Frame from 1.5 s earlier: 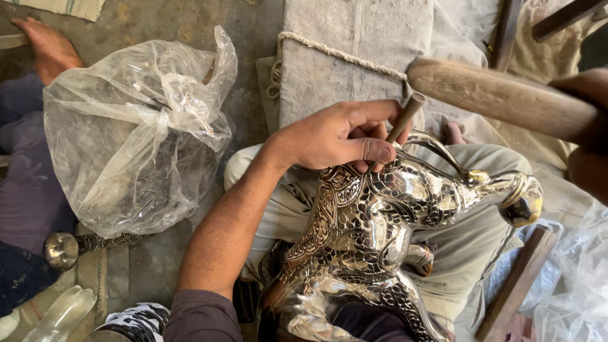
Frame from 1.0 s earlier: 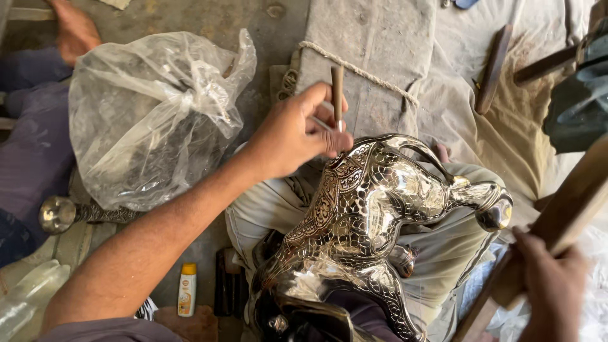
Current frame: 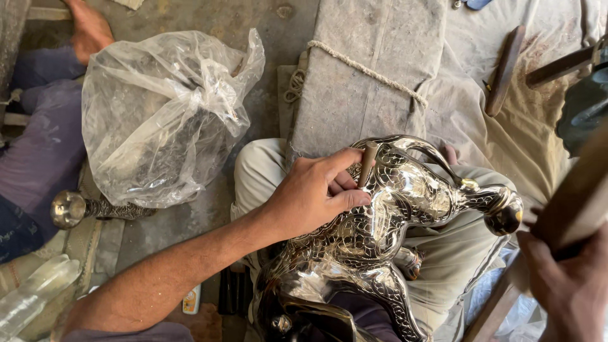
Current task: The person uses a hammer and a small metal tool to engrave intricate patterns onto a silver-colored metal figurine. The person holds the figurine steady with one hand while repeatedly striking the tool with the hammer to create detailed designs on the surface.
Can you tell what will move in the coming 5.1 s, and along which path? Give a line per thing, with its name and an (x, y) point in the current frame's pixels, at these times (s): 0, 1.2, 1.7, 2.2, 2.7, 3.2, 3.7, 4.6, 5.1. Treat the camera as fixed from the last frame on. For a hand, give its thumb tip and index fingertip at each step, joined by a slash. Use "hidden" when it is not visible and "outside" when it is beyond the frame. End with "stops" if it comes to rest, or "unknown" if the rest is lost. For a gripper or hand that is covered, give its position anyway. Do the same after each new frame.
small metal punch: (368, 165) (364, 171) (365, 171) (366, 172) (368, 173) (368, 175) (365, 175) (368, 175) (378, 180)
flat wooden mallet: (570, 209) (476, 143) (504, 98) (542, 118) (553, 115) (545, 115) (502, 116) (484, 185) (550, 134)
left hand: (366, 196)/(366, 162) (370, 198)/(367, 175) (367, 200)/(358, 182) (366, 202)/(359, 186) (369, 204)/(363, 185) (367, 204)/(364, 185) (364, 204)/(363, 181) (372, 202)/(366, 184) (373, 205)/(372, 184)
right hand: (525, 233)/(558, 213) (522, 158)/(500, 115) (511, 169)/(513, 122) (501, 159)/(515, 111) (506, 159)/(523, 114) (512, 159)/(519, 117) (503, 170)/(508, 126) (533, 199)/(512, 161) (522, 185)/(515, 156)

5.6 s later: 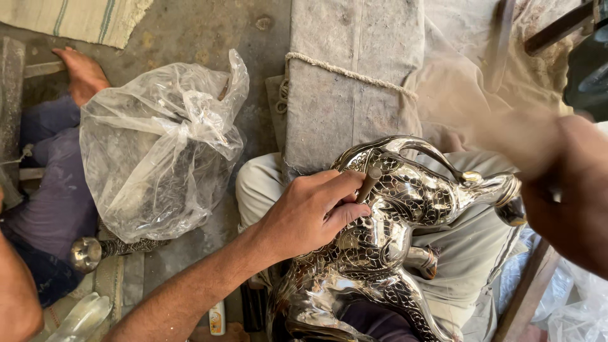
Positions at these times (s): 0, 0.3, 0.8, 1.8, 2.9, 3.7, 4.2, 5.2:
small metal punch: (368, 186) (365, 185) (365, 188) (335, 156) (350, 165) (349, 170) (350, 171) (355, 188)
flat wooden mallet: (499, 128) (469, 149) (524, 127) (564, 230) (443, 52) (433, 61) (422, 77) (381, 150)
left hand: (368, 214)/(363, 192) (367, 212)/(360, 192) (367, 214)/(362, 192) (348, 187)/(343, 161) (359, 197)/(352, 175) (357, 198)/(353, 177) (359, 201)/(351, 181) (363, 211)/(358, 192)
right hand: (508, 173)/(502, 131) (521, 169)/(514, 123) (529, 181)/(514, 135) (519, 258)/(540, 245) (438, 125)/(436, 97) (445, 130)/(442, 108) (451, 140)/(445, 109) (445, 149)/(433, 131)

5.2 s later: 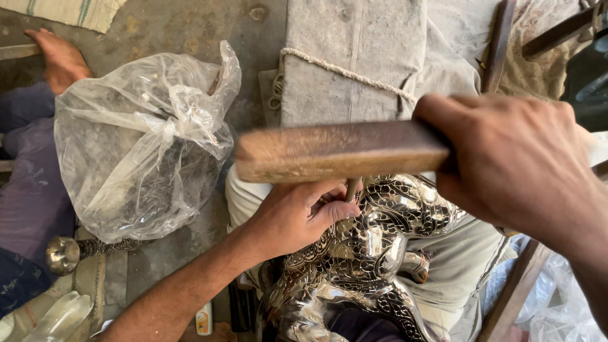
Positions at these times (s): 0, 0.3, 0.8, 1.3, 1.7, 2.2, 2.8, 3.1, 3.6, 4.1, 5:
small metal punch: (352, 188) (349, 192) (328, 169) (308, 146) (301, 163) (329, 132) (365, 156) (369, 152) (374, 154) (378, 152) (383, 151)
flat wooden mallet: (380, 149) (360, 154) (402, 163) (503, 143) (496, 133) (494, 140) (516, 155) (541, 152) (531, 118) (527, 99) (538, 91)
engraved silver animal figurine: (359, 248) (359, 248) (359, 248) (349, 240) (341, 238) (344, 234) (356, 236) stops
left hand: (360, 212)/(355, 193) (352, 214)/(353, 194) (344, 196)/(337, 185) (325, 176)/(318, 157) (320, 198)/(310, 171) (345, 164)/(332, 131) (373, 183)/(363, 158) (378, 179)/(365, 156) (381, 178)/(372, 150) (385, 179)/(376, 153) (384, 178)/(378, 155)
right hand: (445, 151)/(433, 132) (425, 156)/(421, 133) (458, 189)/(457, 164) (467, 183)/(461, 174) (463, 169)/(459, 162) (460, 170)/(456, 172) (522, 197)/(533, 151) (562, 160)/(530, 123) (557, 136)/(538, 88) (551, 138)/(547, 94) (559, 148)/(561, 95)

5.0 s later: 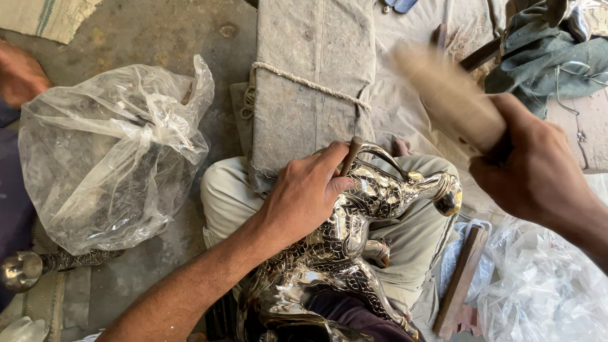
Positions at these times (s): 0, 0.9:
flat wooden mallet: (465, 109) (457, 135)
left hand: (352, 182)/(345, 162) (348, 169)/(339, 154)

